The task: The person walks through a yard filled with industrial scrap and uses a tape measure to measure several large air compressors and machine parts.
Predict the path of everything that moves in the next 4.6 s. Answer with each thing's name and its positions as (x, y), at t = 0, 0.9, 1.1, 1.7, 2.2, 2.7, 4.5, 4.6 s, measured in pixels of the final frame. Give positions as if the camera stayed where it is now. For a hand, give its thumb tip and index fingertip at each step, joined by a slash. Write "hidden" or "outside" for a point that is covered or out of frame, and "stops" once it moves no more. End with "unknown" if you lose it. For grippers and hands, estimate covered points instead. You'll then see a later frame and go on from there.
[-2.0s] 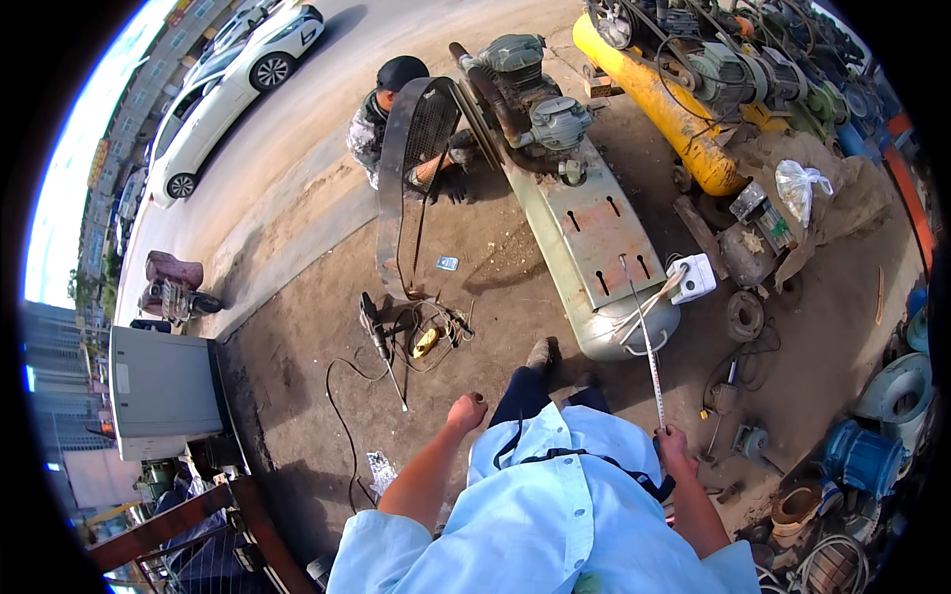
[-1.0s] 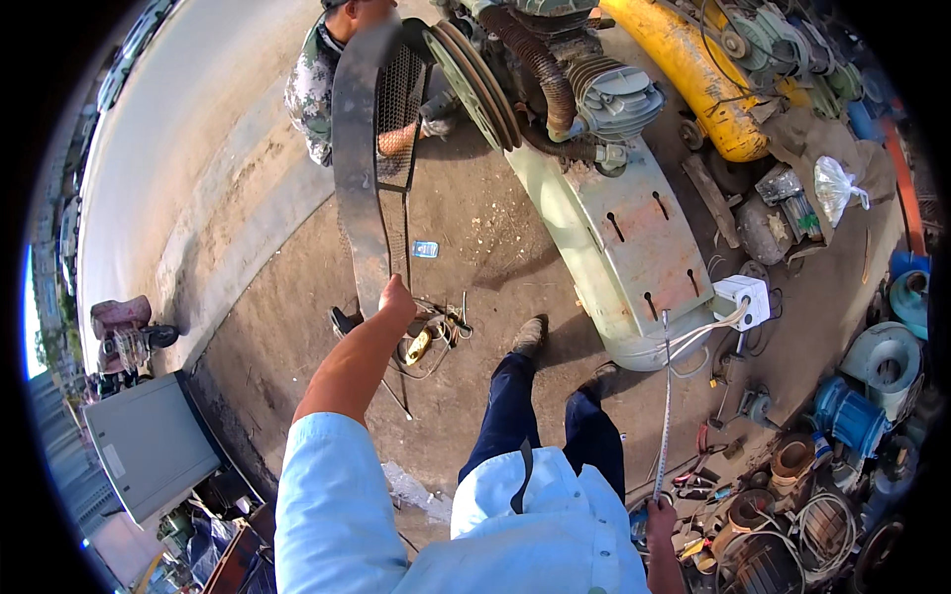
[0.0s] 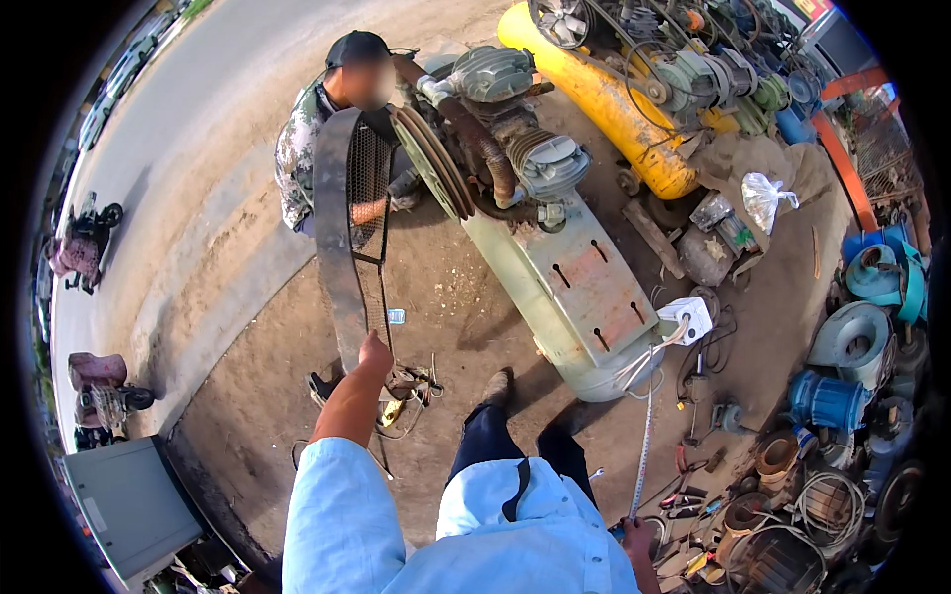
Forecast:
blue tape measure: (623, 532) (609, 492) (540, 421) (344, 272) (351, 284) (345, 319) outside outside
dark metal mesh belt guard: (352, 230) (355, 233) (352, 237) (343, 226) (335, 232) (320, 262) outside outside
left hand: (381, 363)/(379, 356) (392, 371)/(387, 366) (405, 375)/(399, 371) (402, 382)/(399, 377) (418, 388)/(402, 381) (421, 413)/(408, 406) outside outside
right hand: (625, 519)/(622, 520) (613, 473)/(609, 474) (539, 394)/(534, 395) (332, 247)/(325, 247) (338, 258)/(331, 258) (325, 300)/(320, 304) outside outside

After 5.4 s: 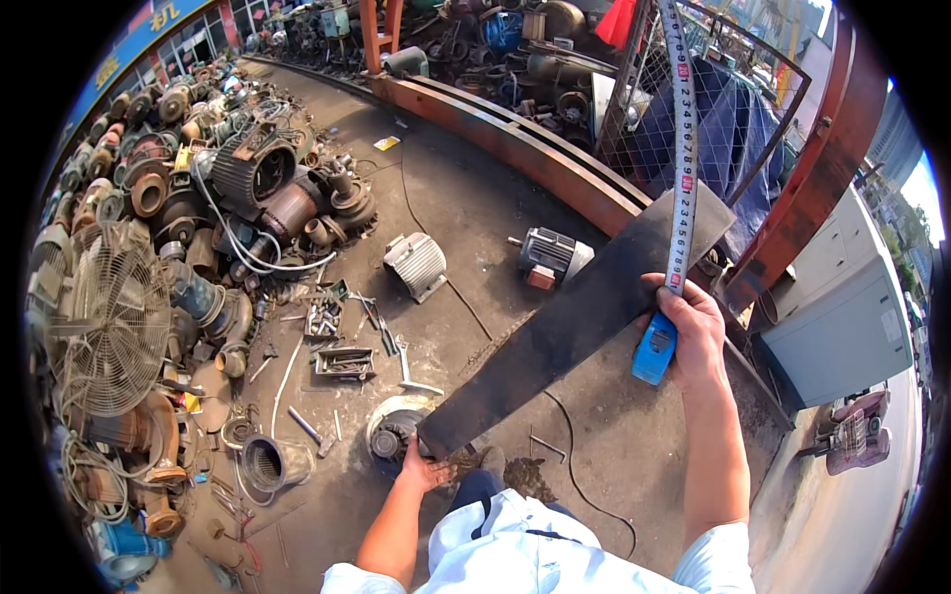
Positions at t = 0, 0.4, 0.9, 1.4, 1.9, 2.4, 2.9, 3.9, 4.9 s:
blue tape measure: (654, 349) (557, 151) (469, 74) (447, 41) (475, 20) (495, 6) (505, 0) (516, 52) (457, 118)
dark metal mesh belt guard: (580, 319) (503, 179) (440, 80) (439, 46) (476, 31) (512, 28) (529, 26) outside outside
left hand: (412, 435)/(440, 459) (389, 349)/(416, 355) (388, 256)/(410, 267) (397, 163)/(419, 174) (421, 109)/(435, 115) (456, 90)/(444, 90) (476, 74)/(469, 76) (564, 42)/(564, 48) (461, 108)/(458, 112)
right hand: (665, 289)/(650, 281) (546, 121)/(535, 119) (462, 59)/(453, 60) (446, 35)/(439, 36) (474, 15)/(468, 17) (498, 3)/(495, 3) outside (528, 51)/(527, 54) (473, 118)/(471, 120)

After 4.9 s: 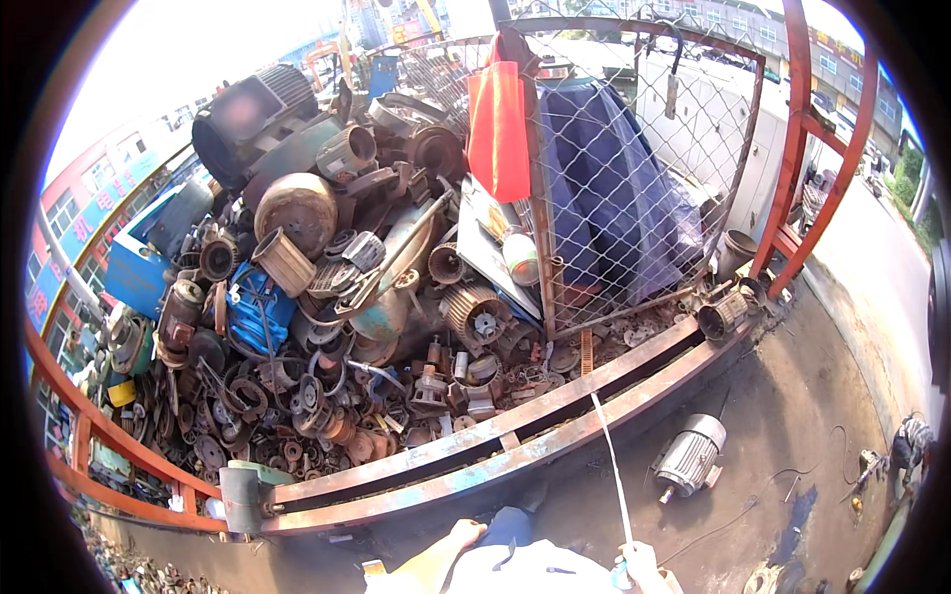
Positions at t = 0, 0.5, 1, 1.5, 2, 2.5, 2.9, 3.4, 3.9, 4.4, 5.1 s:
blue tape measure: (623, 573) outside outside outside (788, 586) (851, 560) (843, 578) hidden hidden hidden hidden
left hand: (486, 526)/(481, 528) (545, 481)/(540, 480) (642, 462)/(637, 460) (718, 475)/(710, 472) (829, 449)/(825, 450) (845, 461)/(840, 459) (873, 472)/(870, 473) unknown
right hand: (626, 548)/(620, 550) outside outside outside (796, 582)/(788, 584) (858, 556)/(853, 557) (845, 581)/(841, 581) unknown

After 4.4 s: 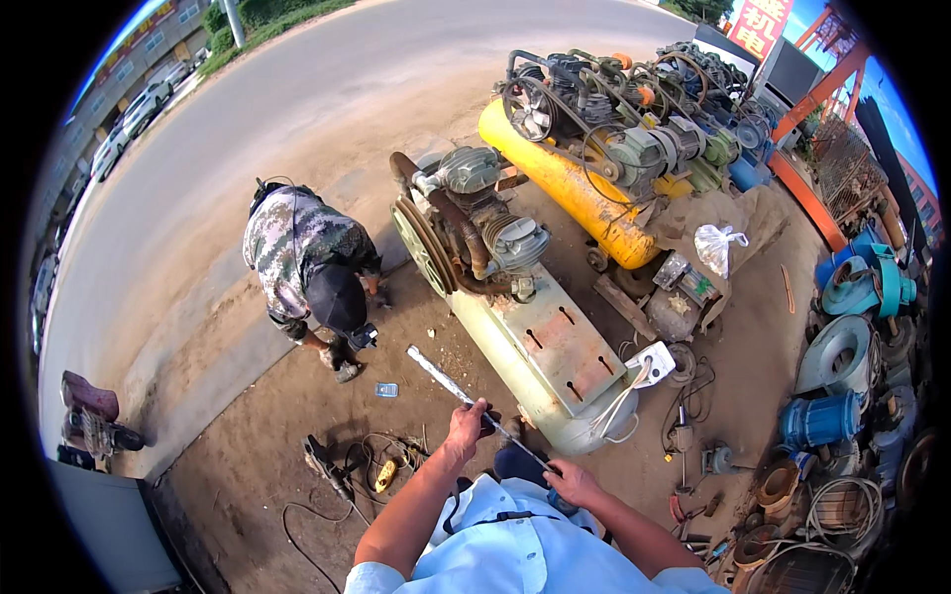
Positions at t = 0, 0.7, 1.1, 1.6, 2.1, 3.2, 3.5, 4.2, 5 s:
blue tape measure: (560, 497) (482, 386) (440, 356) (435, 332) (452, 329) (456, 345) (455, 342) (437, 353) (329, 269)
left hand: (482, 401)/(490, 409) (417, 326)/(420, 331) (382, 248)/(380, 248) (397, 225)/(396, 221) (388, 225)/(388, 220) (386, 222)/(388, 219) (389, 220)/(389, 219) (366, 234)/(363, 227) (255, 221)/(251, 221)
right hand: (544, 477)/(546, 475) (473, 359)/(476, 367) (440, 331)/(439, 339) (449, 327)/(446, 336) (454, 322)/(452, 333) (450, 321)/(448, 332) (451, 323)/(450, 334) (431, 332)/(433, 343) (317, 252)/(323, 258)

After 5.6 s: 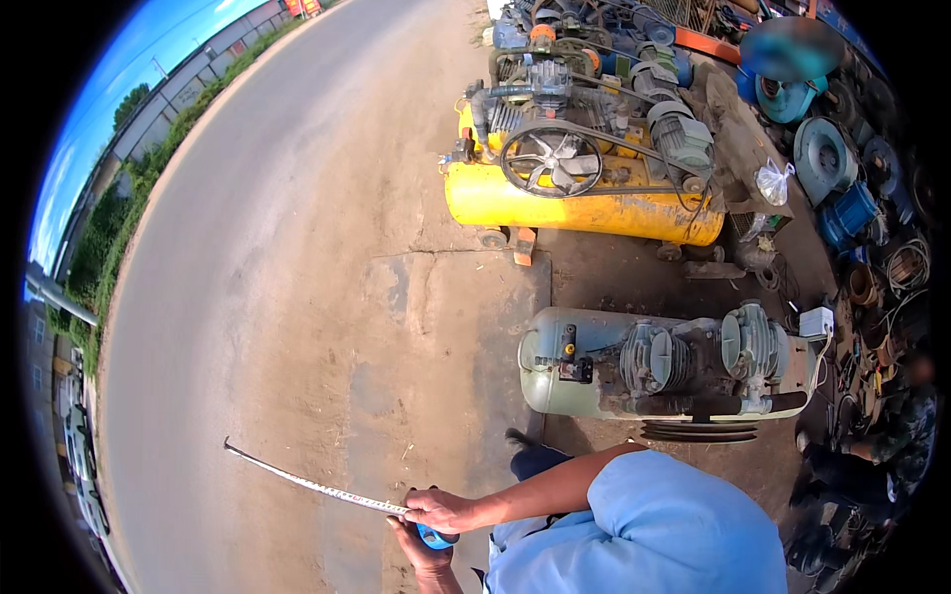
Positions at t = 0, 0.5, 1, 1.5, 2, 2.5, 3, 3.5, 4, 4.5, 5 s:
blue tape measure: (435, 532) (356, 404) (348, 293) (371, 181) (433, 109) (453, 108) stops
left hand: (388, 516)/(412, 496) (356, 386)/(371, 379) (369, 290)/(373, 299) (378, 165)/(380, 173) (449, 100)/(444, 104) (468, 100)/(463, 104) (465, 102)/(461, 106) stops
right hand: (406, 517)/(405, 516) (355, 376)/(355, 377) (420, 205)/(418, 203) (473, 114)/(477, 109) (540, 87)/(546, 80) (539, 91)/(542, 85) (539, 89)/(543, 85) (539, 88)/(543, 84) (539, 89)/(542, 84) (537, 93)/(540, 85) (535, 95)/(539, 87)

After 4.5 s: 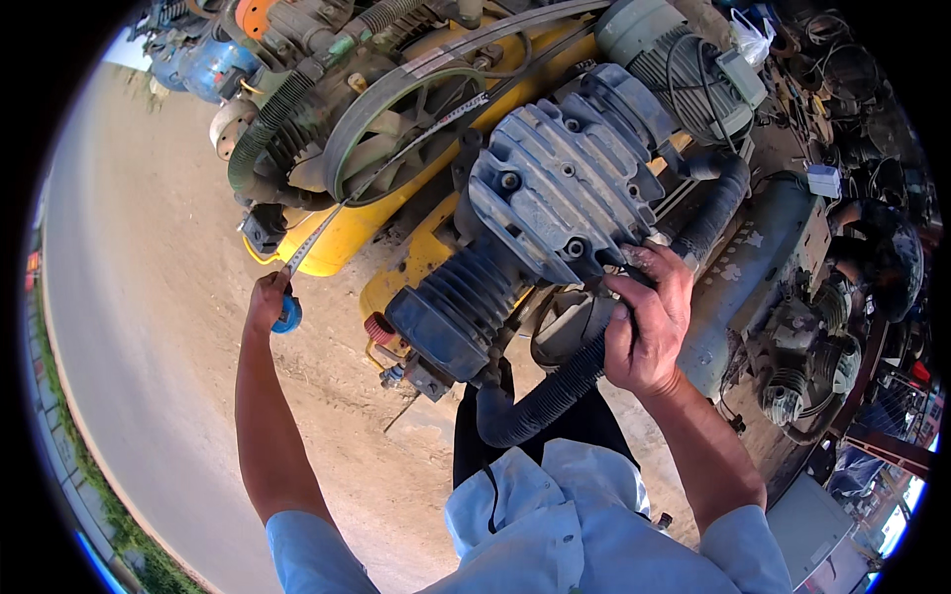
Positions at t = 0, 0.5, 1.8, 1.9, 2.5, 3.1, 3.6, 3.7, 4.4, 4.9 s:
blue tape measure: (285, 313) (296, 329) (349, 367) (349, 368) (346, 408) (424, 502) (489, 491) (498, 465) (469, 448) (498, 451)
left hand: (285, 269)/(286, 292) (302, 286)/(301, 308) (338, 332)/(344, 339) (338, 332)/(344, 339) (329, 373)/(338, 382) (404, 476)/(413, 483) (499, 461)/(491, 465) (509, 436)/(499, 436) (475, 418)/(466, 419) (499, 429)/(494, 424)
right hand: (625, 309)/(619, 280) (616, 310)/(615, 285) (623, 299)/(620, 281) (624, 300)/(619, 281) (617, 296)/(614, 278) (609, 288)/(614, 271) (618, 434)/(617, 424) (624, 454)/(622, 445) (644, 475)/(642, 467) (636, 479)/(634, 472)

